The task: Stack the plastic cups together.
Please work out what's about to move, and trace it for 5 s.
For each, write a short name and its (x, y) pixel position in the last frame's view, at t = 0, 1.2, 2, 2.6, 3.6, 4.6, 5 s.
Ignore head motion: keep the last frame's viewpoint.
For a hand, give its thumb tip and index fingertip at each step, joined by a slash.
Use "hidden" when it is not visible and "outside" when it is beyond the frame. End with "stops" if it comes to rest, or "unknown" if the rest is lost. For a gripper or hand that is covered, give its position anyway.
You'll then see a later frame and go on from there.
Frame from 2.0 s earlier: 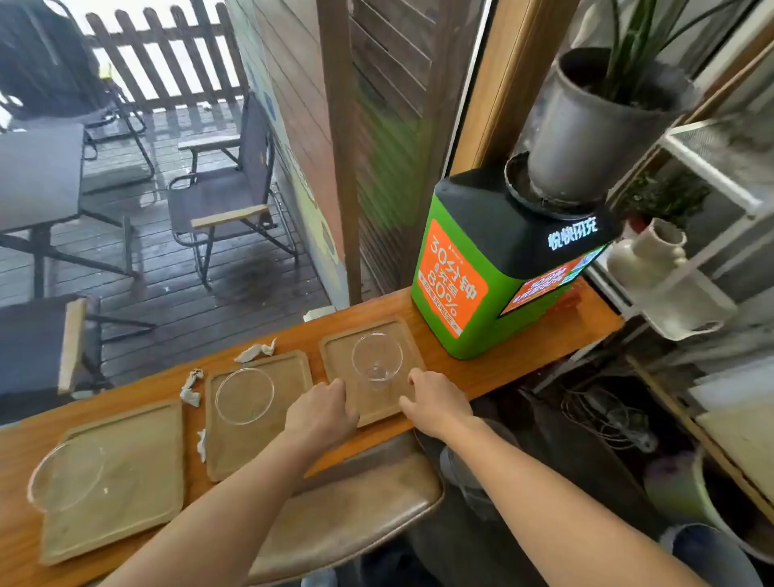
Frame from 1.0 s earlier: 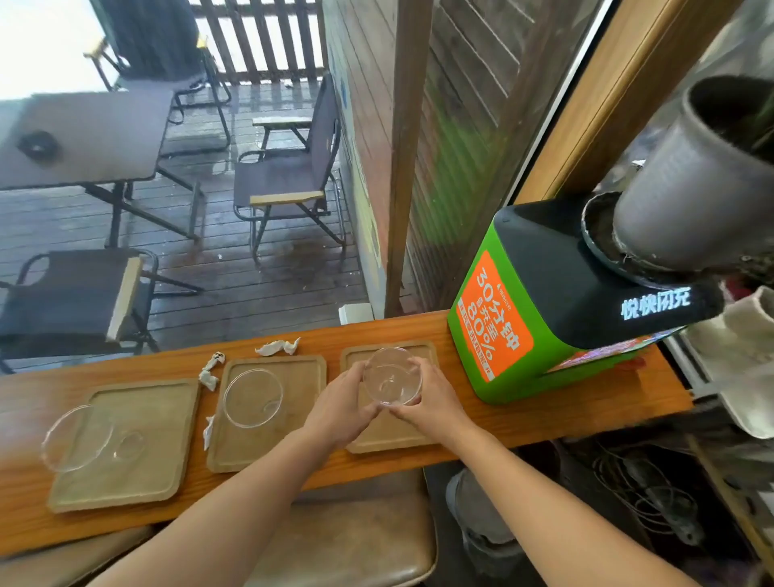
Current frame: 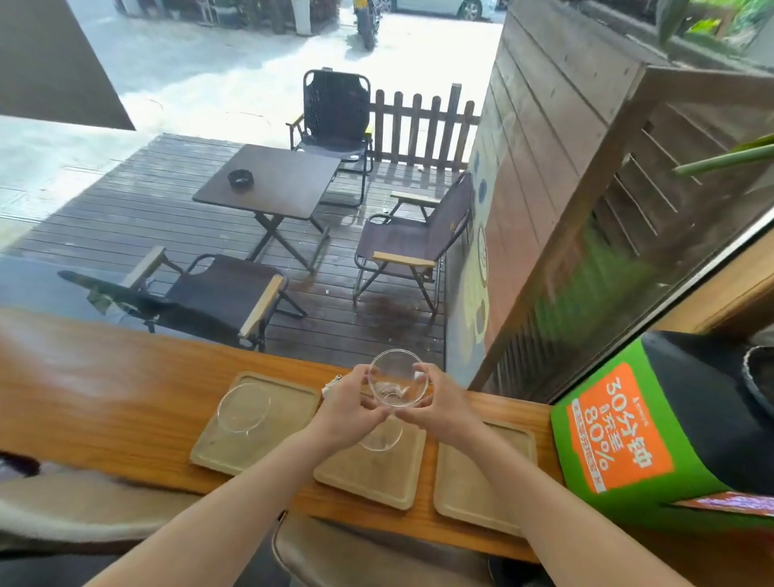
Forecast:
clear plastic cup: (397, 380) (378, 425) stops
clear plastic cup: (247, 410) (247, 410) (247, 410) (247, 410) (265, 387) (384, 371) (385, 398)
left hand: (392, 412)/(384, 373) (366, 445)/(364, 404) (344, 416)/(338, 390) (244, 468)/(239, 463) (265, 409)/(257, 366) (381, 392)/(383, 346) (380, 420)/(381, 374)
right hand: (387, 412)/(409, 365) (376, 451)/(385, 410) (373, 406)/(387, 379) (274, 434)/(287, 409) (257, 404)/(283, 372) (374, 386)/(401, 366) (375, 415)/(399, 389)

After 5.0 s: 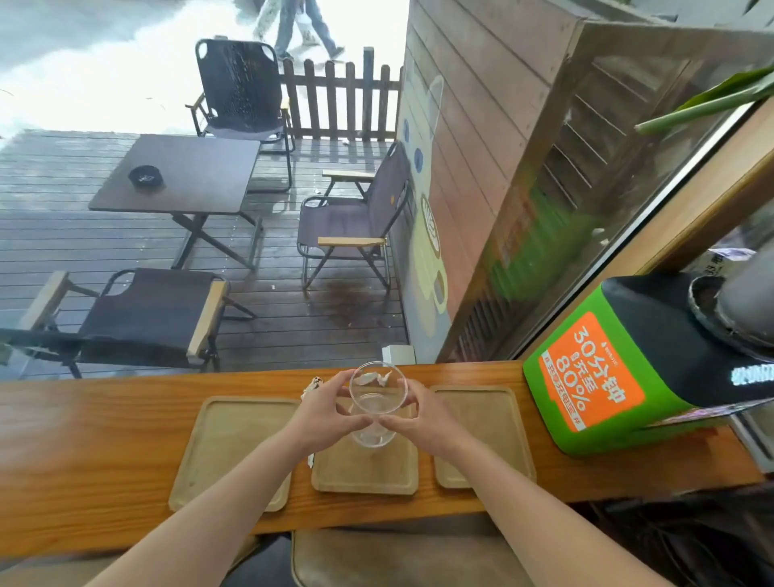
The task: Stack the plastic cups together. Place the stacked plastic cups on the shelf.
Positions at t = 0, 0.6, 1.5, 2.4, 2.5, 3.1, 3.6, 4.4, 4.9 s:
clear plastic cup: (374, 430) (374, 430) (369, 425) (537, 486) (602, 537) outside outside outside outside
clear plastic cup: (374, 433) (374, 433) (370, 427) (534, 491) (596, 541) outside outside outside outside
clear plastic cup: (377, 395) (374, 420) (368, 423) (540, 478) (605, 529) outside outside outside outside
left hand: (376, 418)/(367, 370) (374, 443)/(363, 397) (376, 451)/(364, 414) (527, 543)/(533, 472) outside/(590, 516) outside outside outside outside
right hand: (372, 415)/(388, 381) (372, 443)/(386, 406) (359, 446)/(367, 414) (504, 518)/(532, 474) (564, 572)/(590, 520) outside outside outside outside

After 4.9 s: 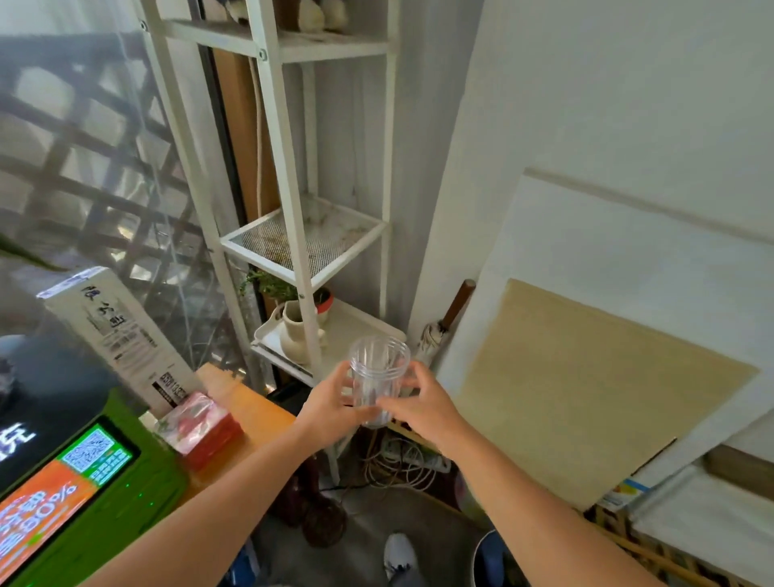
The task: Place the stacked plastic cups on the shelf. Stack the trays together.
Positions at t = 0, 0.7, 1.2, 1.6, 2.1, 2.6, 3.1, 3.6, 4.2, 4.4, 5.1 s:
clear plastic cup: (377, 380) (387, 326) (360, 334) (358, 343) (357, 345) (357, 345) hidden hidden hidden hidden hidden
clear plastic cup: (377, 386) (387, 329) (360, 336) (358, 345) (358, 347) (358, 347) hidden hidden hidden hidden hidden
clear plastic cup: (379, 374) (387, 323) (359, 333) (358, 341) (357, 343) (357, 343) hidden hidden hidden hidden hidden
left hand: (383, 410)/(366, 360) (398, 346)/(374, 323) (363, 353)/(348, 332) (363, 358)/(344, 338) (362, 360)/(342, 347) (339, 402)/(330, 399) outside outside outside outside outside
right hand: (371, 399)/(391, 361) (388, 340)/(394, 315) (363, 348)/(367, 325) (363, 356)/(368, 333) (369, 356)/(375, 337) (355, 394)/(358, 389) outside outside outside outside outside

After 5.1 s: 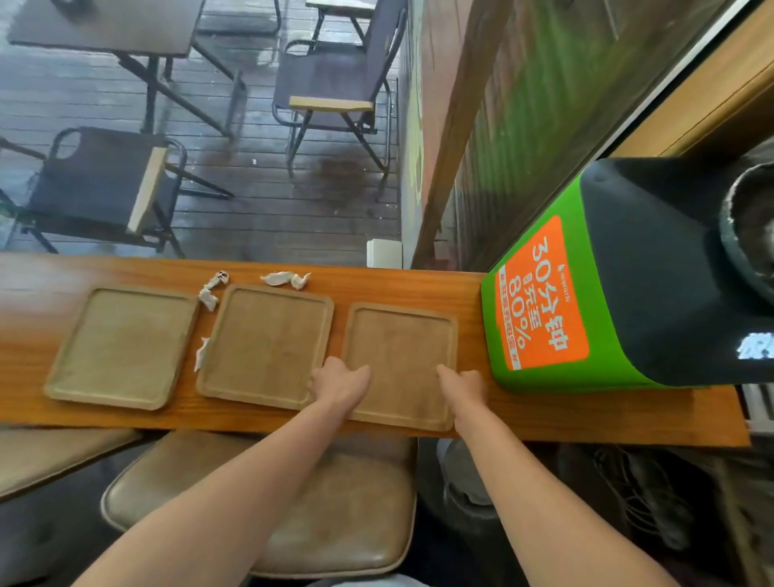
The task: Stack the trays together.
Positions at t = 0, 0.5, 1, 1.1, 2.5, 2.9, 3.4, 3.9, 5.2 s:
square wooden tray: (398, 366) (368, 367) (282, 345) (275, 343) (268, 342) stops
left hand: (365, 365)/(339, 370) (327, 362)/(302, 351) (238, 338)/(220, 330) (231, 335)/(215, 330) (223, 345)/(214, 340) (218, 342)/(208, 331) (174, 381)/(173, 374) (106, 373)/(107, 375) (64, 343)/(64, 349)
right hand: (435, 367)/(450, 374) (399, 368)/(419, 374) (312, 344)/(335, 354) (305, 343)/(329, 352) (297, 349)/(334, 349) (286, 343)/(293, 345) (228, 377)/(238, 373) (139, 381)/(148, 381) (142, 371)/(180, 369)

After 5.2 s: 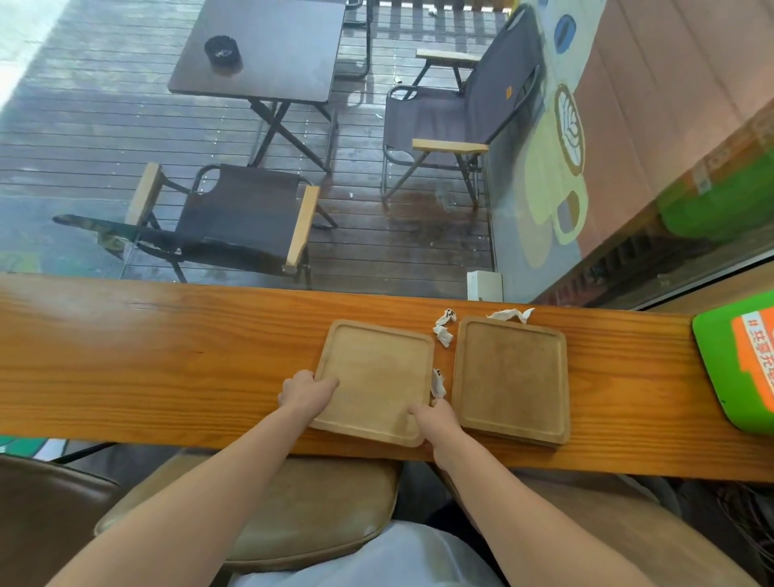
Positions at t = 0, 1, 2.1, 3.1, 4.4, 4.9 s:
square wooden tray: (512, 379) hidden hidden hidden (514, 392) (539, 376)
square wooden tray: (510, 385) hidden hidden hidden (515, 399) (539, 382)
square wooden tray: (373, 382) (512, 378) (515, 375) (512, 377) (515, 385) (539, 368)
left hand: (334, 377)/(317, 383) (473, 374)/(461, 369) (471, 385)/(462, 376) (466, 384)/(462, 385) (482, 382)/(466, 379) (502, 353)/(491, 353)
right hand: (408, 406)/(424, 404) (550, 408)/(555, 407) (562, 405)/(567, 403) (555, 399)/(559, 407) (559, 388)/(562, 391) (590, 373)/(585, 369)

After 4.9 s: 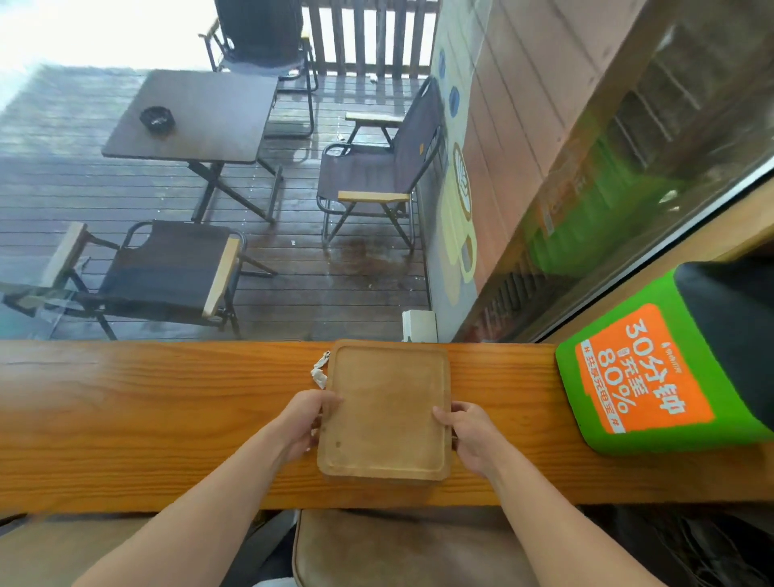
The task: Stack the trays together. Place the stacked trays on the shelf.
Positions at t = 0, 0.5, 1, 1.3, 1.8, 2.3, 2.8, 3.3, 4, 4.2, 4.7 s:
square wooden tray: (386, 416) (393, 473) outside outside outside outside outside outside outside outside outside
square wooden tray: (386, 422) (390, 481) outside outside outside outside outside outside outside outside outside
square wooden tray: (386, 409) (397, 463) outside outside outside outside outside outside outside outside outside
left hand: (344, 397)/(343, 398) (368, 425)/(355, 416) outside/(470, 544) outside outside outside outside outside outside outside outside
right hand: (431, 410)/(435, 406) (457, 476)/(443, 460) outside outside unknown

